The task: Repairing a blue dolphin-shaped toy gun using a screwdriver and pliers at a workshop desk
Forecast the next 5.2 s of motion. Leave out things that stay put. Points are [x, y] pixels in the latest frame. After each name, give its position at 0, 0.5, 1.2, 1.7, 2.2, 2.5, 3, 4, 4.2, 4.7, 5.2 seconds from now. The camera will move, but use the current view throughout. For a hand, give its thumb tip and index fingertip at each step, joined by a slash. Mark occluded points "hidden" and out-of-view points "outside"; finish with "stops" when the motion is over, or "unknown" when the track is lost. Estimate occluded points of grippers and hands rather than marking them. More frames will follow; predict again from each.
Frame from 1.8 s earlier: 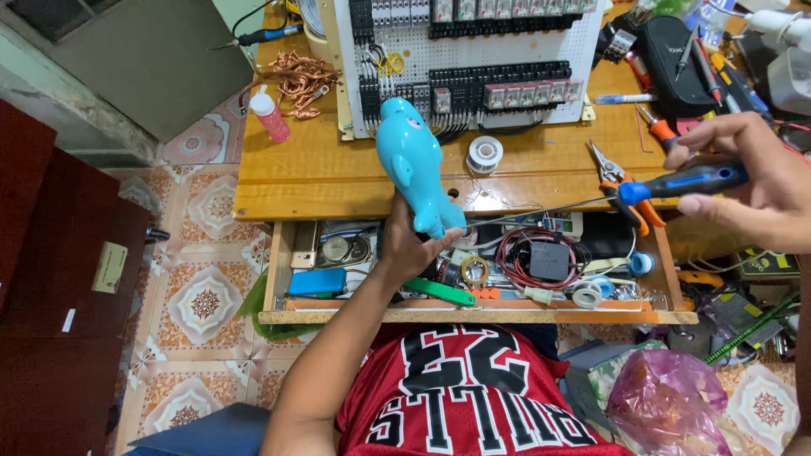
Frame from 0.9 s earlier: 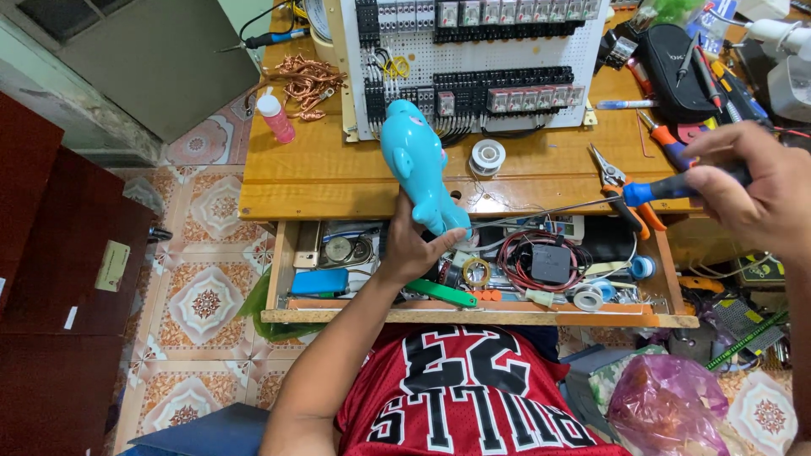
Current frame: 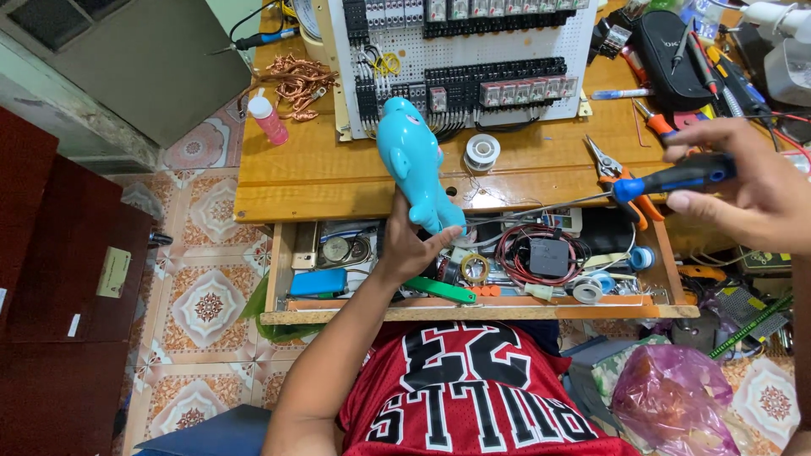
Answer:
blue dolphin toy gun: [414, 168] [417, 169] [417, 168] [418, 169] [415, 169] [412, 167] [423, 171] [422, 169] [426, 164] [387, 153] [347, 174]
blue and black screwdriver: [648, 184] [649, 182] [654, 189] [652, 188] [654, 184] [649, 189] [656, 184] outside [745, 164] [645, 153] [634, 153]
left hand: [459, 230]/[417, 171] [458, 229]/[418, 169] [462, 232]/[422, 172] [460, 232]/[417, 170] [459, 233]/[417, 173] [455, 229]/[418, 173] [461, 234]/[423, 173] [434, 221]/[438, 195] [415, 214]/[433, 189] [372, 205]/[394, 179] [331, 202]/[358, 199]
right hand: [678, 206]/[677, 141] [671, 196]/[689, 142] [679, 203]/[698, 138] [672, 200]/[694, 147] [675, 196]/[699, 145] [681, 186]/[683, 146] [682, 173]/[681, 141] outside [756, 176]/[776, 183] [651, 171]/[655, 165] [501, 204]/[504, 186]

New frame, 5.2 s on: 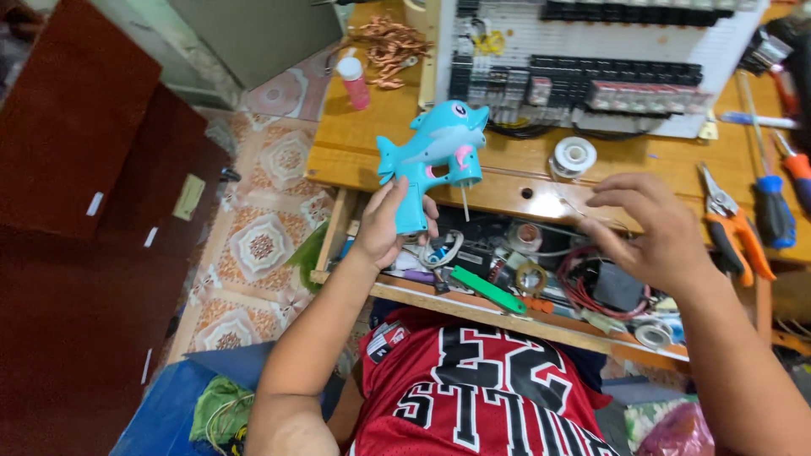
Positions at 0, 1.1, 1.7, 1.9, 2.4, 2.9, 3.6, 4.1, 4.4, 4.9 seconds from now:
blue dolphin toy gun: [428, 155] [384, 130] stops
small pink bottle: [356, 89] [337, 98] [348, 112] [369, 124] [445, 163] [466, 171] [468, 170] stops
white bottle cap: [350, 68] [328, 57] [335, 89] [356, 103] [453, 146] [511, 159] [508, 182] stops
left hand: [404, 179]/[429, 181] [357, 118]/[320, 83] [365, 123]/[358, 108] [387, 133]/[377, 112] [472, 176]/[457, 163] [484, 183]/[467, 152] stops
right hand: [585, 219]/[593, 200] [303, 63]/[335, 40] [349, 98]/[328, 97] [391, 108]/[356, 114] [439, 164]/[439, 148] [505, 157]/[500, 150] [476, 158]/[474, 149] [480, 155]/[476, 144] stops

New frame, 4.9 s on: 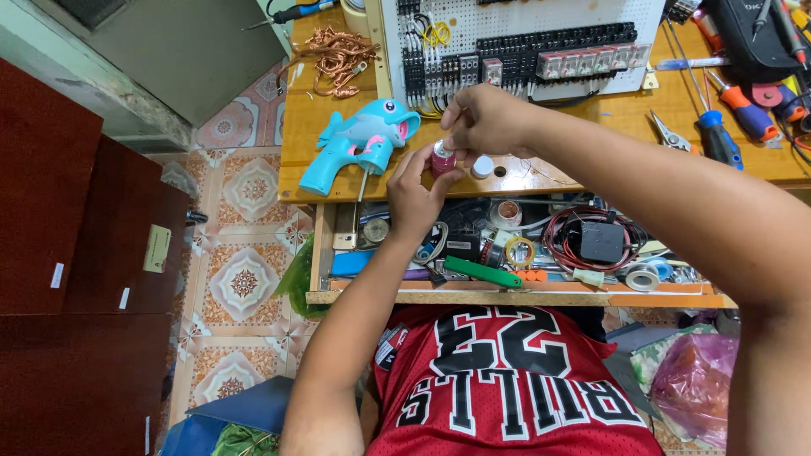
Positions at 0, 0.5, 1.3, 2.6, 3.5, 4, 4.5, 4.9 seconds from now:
right hand: [447, 146]/[446, 134] [450, 147]/[454, 131] [463, 128]/[446, 127] [446, 161]/[454, 151] [448, 162]/[457, 162] [446, 154]/[451, 148] [448, 148]/[453, 145] [456, 133]/[455, 137]

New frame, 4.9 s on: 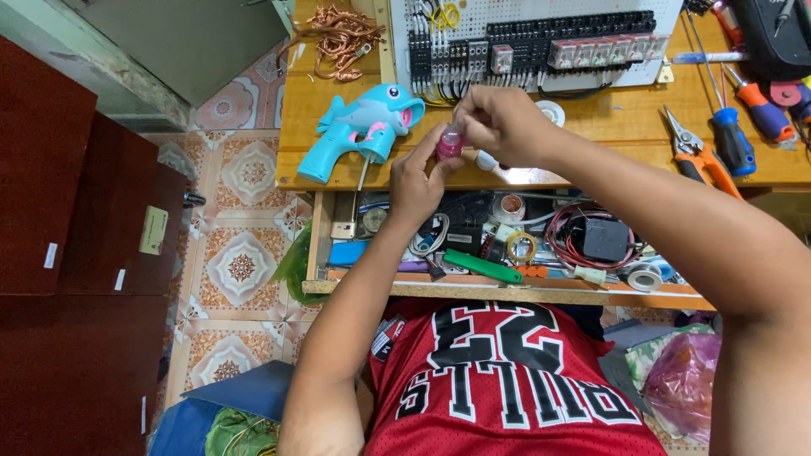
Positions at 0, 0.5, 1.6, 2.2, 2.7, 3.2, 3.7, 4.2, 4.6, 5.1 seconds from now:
silver foil seal: [454, 130] [454, 130] [469, 122] hidden hidden hidden [319, 112] stops
orange and black pliers: [696, 155] [696, 155] [696, 155] [696, 155] [696, 155] [696, 155] [696, 155] [696, 155] [698, 144] [691, 139]
left hand: [462, 161]/[446, 125] [462, 160]/[445, 124] [466, 161]/[444, 127] [463, 162]/[444, 127] [461, 159]/[442, 130] [436, 175]/[428, 176] [464, 164]/[446, 139] [464, 163]/[442, 132] stops
right hand: [465, 121]/[464, 125] [454, 136]/[456, 123] [475, 118]/[468, 107] [462, 144]/[453, 139] [431, 101]/[444, 94] [317, 91]/[316, 98] [418, 100]/[409, 80] [717, 158]/[728, 146] [674, 161]/[703, 149] [666, 158]/[682, 122]

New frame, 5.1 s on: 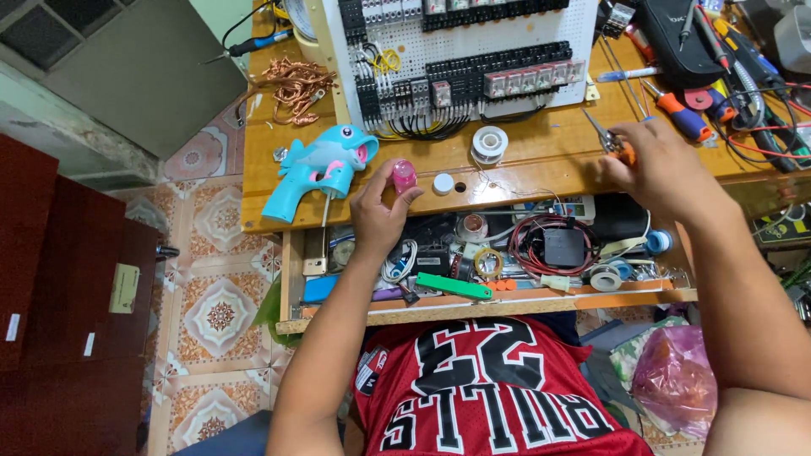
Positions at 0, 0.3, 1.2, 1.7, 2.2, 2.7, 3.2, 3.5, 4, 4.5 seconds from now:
orange and black pliers: [617, 147] [570, 188] [530, 149] [422, 114] [410, 115] [404, 112] [401, 119] [415, 110] [409, 112] [422, 103]
right hand: [603, 165]/[612, 132] [573, 162]/[544, 137] [472, 179]/[468, 171] [402, 149]/[415, 151] [397, 150]/[413, 153] [396, 150]/[414, 152] [399, 151]/[409, 154] [399, 146]/[413, 150] stops

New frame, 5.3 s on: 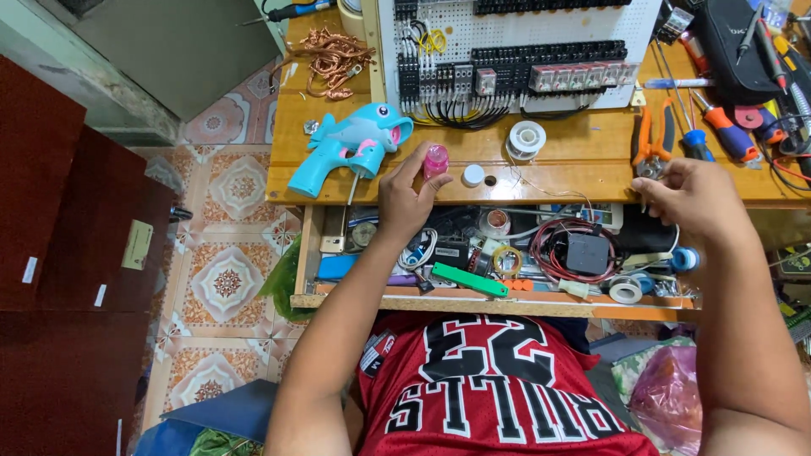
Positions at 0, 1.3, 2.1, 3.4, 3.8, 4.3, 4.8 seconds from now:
left hand: [449, 178]/[427, 142] [448, 177]/[428, 142] [446, 176]/[428, 140] [453, 178]/[439, 142] [451, 177]/[444, 147] [445, 177]/[435, 143] [442, 174]/[436, 142]
right hand: [634, 181]/[654, 198] [432, 166]/[440, 157] [438, 155]/[443, 156] [440, 162]/[439, 160] [444, 162]/[446, 162] stops

